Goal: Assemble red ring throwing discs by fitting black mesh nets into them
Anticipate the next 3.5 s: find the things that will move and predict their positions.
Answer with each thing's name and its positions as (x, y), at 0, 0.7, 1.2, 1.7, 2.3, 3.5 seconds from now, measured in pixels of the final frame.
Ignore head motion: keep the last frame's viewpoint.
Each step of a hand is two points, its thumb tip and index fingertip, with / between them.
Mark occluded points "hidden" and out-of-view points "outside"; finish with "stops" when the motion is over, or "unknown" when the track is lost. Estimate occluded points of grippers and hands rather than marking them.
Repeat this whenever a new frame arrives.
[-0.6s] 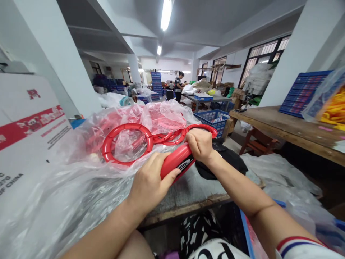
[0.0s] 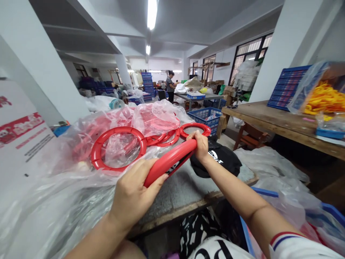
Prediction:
assembled red throwing disc with black mesh: (170, 163) (176, 158) (176, 160) (173, 169) (175, 158) (164, 151)
left hand: (163, 173)/(162, 163) (166, 169)/(161, 156) (164, 171)/(161, 160) (169, 177)/(167, 166) (157, 173)/(156, 161) (136, 151)/(137, 150)
right hand: (197, 131)/(188, 142) (203, 128)/(194, 140) (206, 128)/(197, 142) (175, 159)/(178, 161) (208, 131)/(203, 137) (202, 146)/(190, 146)

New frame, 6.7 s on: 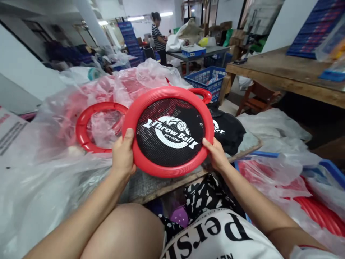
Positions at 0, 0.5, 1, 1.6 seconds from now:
assembled red throwing disc with black mesh: (169, 132) (172, 121) (184, 162) (176, 182)
left hand: (132, 127)/(138, 128) (134, 132)/(137, 127) (157, 145)/(150, 133) (179, 167)/(171, 160)
right hand: (203, 138)/(200, 137) (221, 118)/(205, 118) (202, 120)/(208, 130) (172, 146)/(189, 149)

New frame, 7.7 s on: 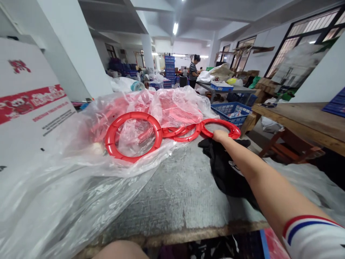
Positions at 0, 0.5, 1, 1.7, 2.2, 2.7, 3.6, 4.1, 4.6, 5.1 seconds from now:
red plastic ring: hidden (247, 104) (175, 194) (188, 187) (190, 190) (183, 193) stops
black mesh net with white logo: (233, 168) (233, 168) (233, 168) (233, 168) (233, 168) (240, 167) (226, 155) (189, 157) (187, 199) (183, 197)

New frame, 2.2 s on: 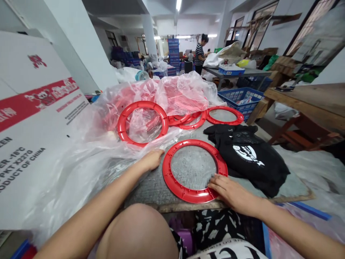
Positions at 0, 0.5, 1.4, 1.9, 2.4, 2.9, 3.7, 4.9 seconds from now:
red plastic ring: (195, 170) (188, 172) stops
black mesh net with white logo: (248, 155) (245, 151) (232, 138) (195, 141) (192, 177) (189, 177) (187, 169) (186, 166)
left hand: (159, 157)/(165, 154) (159, 156)/(162, 152) (216, 145)/(216, 134) (182, 131)/(182, 132) (185, 178)/(187, 176) (181, 165)/(181, 160) (180, 151)/(179, 149) (177, 143)/(177, 146)
right hand: (218, 193)/(206, 187) (236, 142)/(233, 135) (227, 120)/(243, 119) (213, 136)/(216, 132) (218, 166)/(214, 170) (189, 158)/(188, 154) (186, 148)/(185, 147) (184, 142)/(184, 145)

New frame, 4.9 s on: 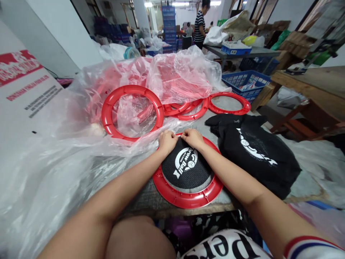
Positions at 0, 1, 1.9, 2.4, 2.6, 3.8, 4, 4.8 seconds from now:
left hand: (175, 137)/(175, 139) (174, 135)/(175, 137) (191, 176)/(191, 175) (189, 180)/(191, 179) (190, 180)/(190, 182) (189, 198)/(185, 202) (190, 199)/(185, 203) (185, 192)/(183, 194)
right hand: (182, 136)/(182, 138) (186, 135)/(183, 132) (195, 179)/(196, 182) (195, 180)/(196, 182) (195, 182)/(196, 182) (197, 196)/(196, 197) (198, 196)/(196, 197) (202, 179)/(205, 177)

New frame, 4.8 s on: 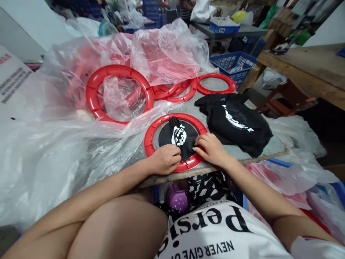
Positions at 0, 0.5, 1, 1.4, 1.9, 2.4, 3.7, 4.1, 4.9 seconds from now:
red plastic ring: (177, 142) (187, 152) (186, 153) (186, 154) (186, 154) (186, 154) (187, 155) (187, 155) (178, 148)
black mesh net with white logo: (178, 137) (181, 146) (177, 147) (178, 146) (176, 147) (177, 146) (177, 145) (177, 145) (172, 139)
left hand: (179, 162)/(177, 164) (167, 144)/(170, 146) (169, 135)/(171, 132) (172, 130)/(171, 130) (168, 131)/(172, 131) (170, 131)/(170, 131) (165, 127)/(167, 129) (165, 126)/(167, 128) (165, 122)/(165, 121)
right hand: (193, 149)/(195, 148) (189, 158)/(190, 155) (180, 129)/(181, 130) (180, 125)/(178, 124) (180, 131)/(178, 132) (178, 127)/(175, 126) (173, 125)/(174, 126) (174, 125)/(174, 127) (184, 150)/(182, 148)

